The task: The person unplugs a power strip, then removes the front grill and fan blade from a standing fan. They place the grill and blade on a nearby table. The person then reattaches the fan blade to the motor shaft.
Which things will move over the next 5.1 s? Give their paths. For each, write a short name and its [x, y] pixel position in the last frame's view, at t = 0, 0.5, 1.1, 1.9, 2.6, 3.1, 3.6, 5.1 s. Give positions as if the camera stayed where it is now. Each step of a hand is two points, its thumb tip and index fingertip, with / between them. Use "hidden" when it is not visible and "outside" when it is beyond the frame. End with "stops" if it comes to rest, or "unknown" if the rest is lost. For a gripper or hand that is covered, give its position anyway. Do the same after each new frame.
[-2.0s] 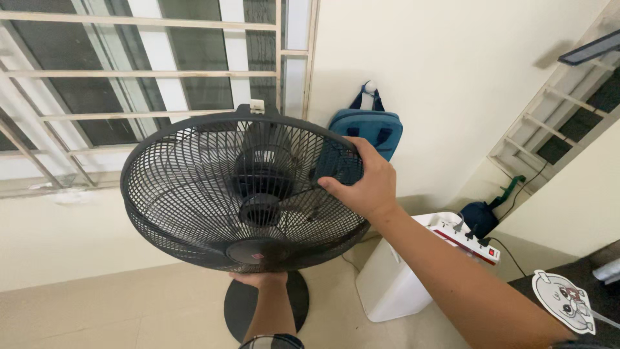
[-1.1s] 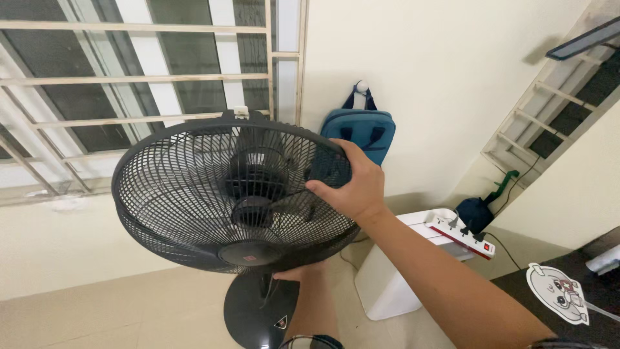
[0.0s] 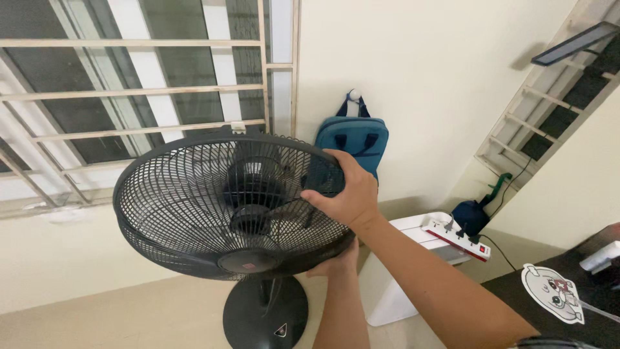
black round front fan grill: [242, 220] [240, 218] [245, 222] [269, 230] [273, 226] [272, 229] [267, 228] [262, 238]
left hand: [306, 277]/[319, 229] [300, 273]/[319, 238] [223, 286]/[239, 257] [127, 223]/[138, 218] [131, 219]/[142, 221] [129, 215]/[137, 216] [277, 143]/[255, 127] [295, 155]/[257, 137]
right hand: [300, 192]/[324, 153] [295, 192]/[322, 153] [314, 196]/[347, 158] [381, 201]/[377, 201] [380, 194]/[374, 201] [378, 194]/[373, 199] [372, 188]/[368, 198] [325, 203]/[364, 176]

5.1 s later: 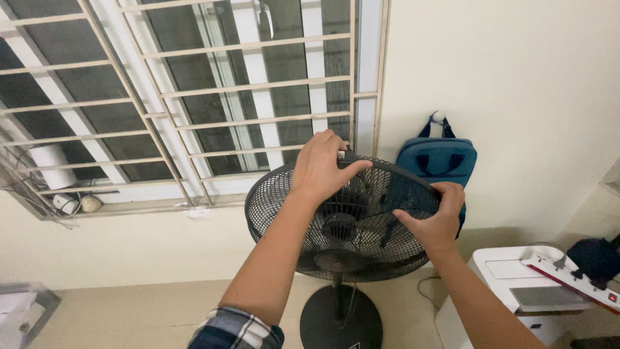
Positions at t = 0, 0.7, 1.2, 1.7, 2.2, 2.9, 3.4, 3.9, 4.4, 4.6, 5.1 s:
left hand: [369, 165]/[341, 152] [370, 164]/[342, 151] [373, 164]/[345, 150] [371, 162]/[343, 151] [372, 163]/[345, 150] [371, 168]/[342, 154] [369, 167]/[344, 154] [326, 176]/[298, 170] [325, 178]/[299, 175] [324, 177]/[297, 174] [321, 174]/[296, 172]
right hand: [395, 211]/[433, 187] [391, 161]/[377, 158] [375, 155]/[391, 162] [372, 154]/[396, 161] [369, 152]/[385, 155] [376, 176]/[383, 162] [378, 167]/[386, 161] [363, 200]/[383, 159] [362, 205]/[374, 163] [361, 204]/[373, 162] [352, 203]/[362, 154]

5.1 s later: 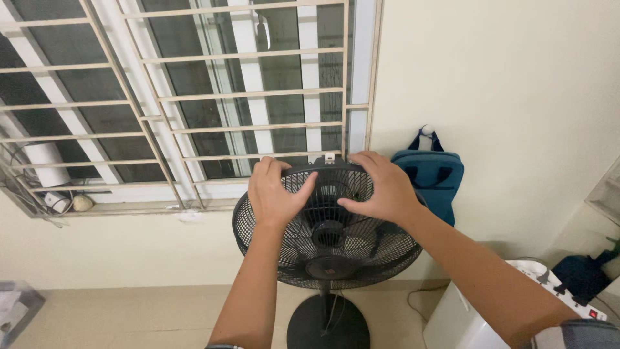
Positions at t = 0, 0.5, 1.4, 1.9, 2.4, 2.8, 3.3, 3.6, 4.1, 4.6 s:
left hand: [312, 174]/[288, 171] [337, 174]/[308, 164] [348, 165]/[316, 154] [352, 170]/[318, 157] [353, 177]/[320, 166] [349, 190]/[313, 182] [349, 191]/[311, 178] [349, 194]/[311, 181] [348, 201]/[311, 187] [350, 210]/[311, 192]
right hand: [340, 203]/[352, 157] [340, 190]/[347, 162] [350, 155]/[342, 154] [350, 158]/[343, 159] [351, 162]/[345, 162] [354, 161]/[346, 160] [355, 159]/[348, 153] [365, 164]/[360, 154] [408, 196]/[412, 179] [438, 247]/[422, 268]

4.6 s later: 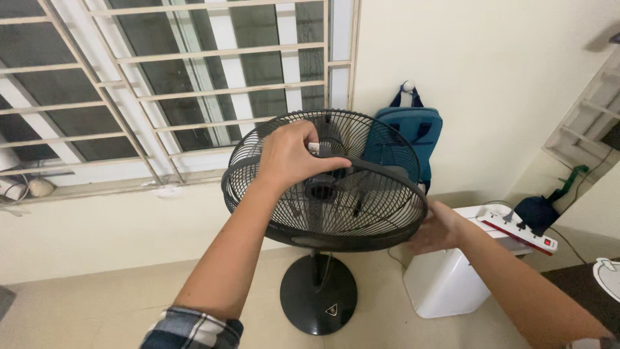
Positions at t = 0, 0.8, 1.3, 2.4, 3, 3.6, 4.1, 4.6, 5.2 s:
black round front fan grill: [323, 208] [359, 257] [433, 284] [593, 325] outside outside outside outside outside
left hand: [346, 168]/[304, 152] [384, 238]/[339, 220] [434, 281]/[391, 251] [471, 270]/[467, 255] [543, 270]/[540, 251] [595, 303]/[583, 282] [596, 316]/[572, 298] outside/[615, 312] outside/[598, 342]
right hand: [423, 202]/[408, 223] [459, 246]/[441, 258] [558, 286]/[529, 291] outside outside outside outside outside outside

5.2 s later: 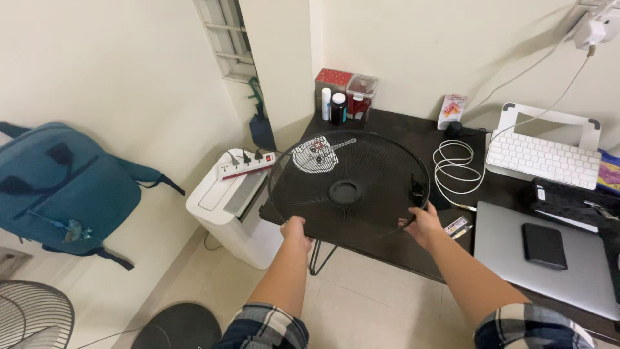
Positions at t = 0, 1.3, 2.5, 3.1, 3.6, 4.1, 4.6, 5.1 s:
black round front fan grill: [347, 189] [344, 178] [331, 188] stops
left hand: [303, 219]/[298, 218] [313, 214]/[313, 218] [312, 197]/[273, 198] [264, 228]/[214, 202] [93, 337]/outside outside outside outside
right hand: [411, 208]/[417, 196] [393, 223]/[388, 228] [393, 199]/[422, 187] [328, 210]/[356, 181] [186, 265]/[207, 222] outside/[27, 298] outside outside

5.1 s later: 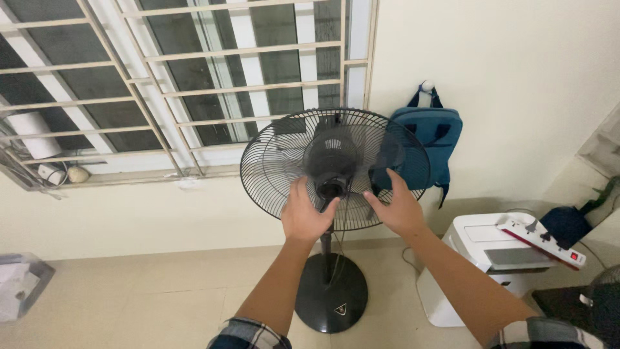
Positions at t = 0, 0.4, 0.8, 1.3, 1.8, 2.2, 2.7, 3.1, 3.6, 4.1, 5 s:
translucent gray fan blade: [331, 181] [331, 181] [331, 181] [331, 175] [331, 175] [326, 177] [322, 172] stops
left hand: [336, 201]/[304, 175] [342, 195]/[312, 184] [335, 199]/[317, 194] [336, 201]/[321, 193] [337, 190]/[322, 192] [335, 187]/[333, 201] [334, 186]/[322, 194] [329, 184]/[316, 193] [327, 183]/[335, 197] [330, 183]/[331, 202] [321, 184]/[320, 197]
right hand: [367, 194]/[392, 169] [365, 193]/[383, 165] [352, 194]/[366, 164] [351, 172]/[368, 158] [353, 160]/[380, 143] [367, 155]/[396, 149] [356, 152]/[365, 120] [355, 151]/[364, 141] [360, 152]/[369, 148] stops

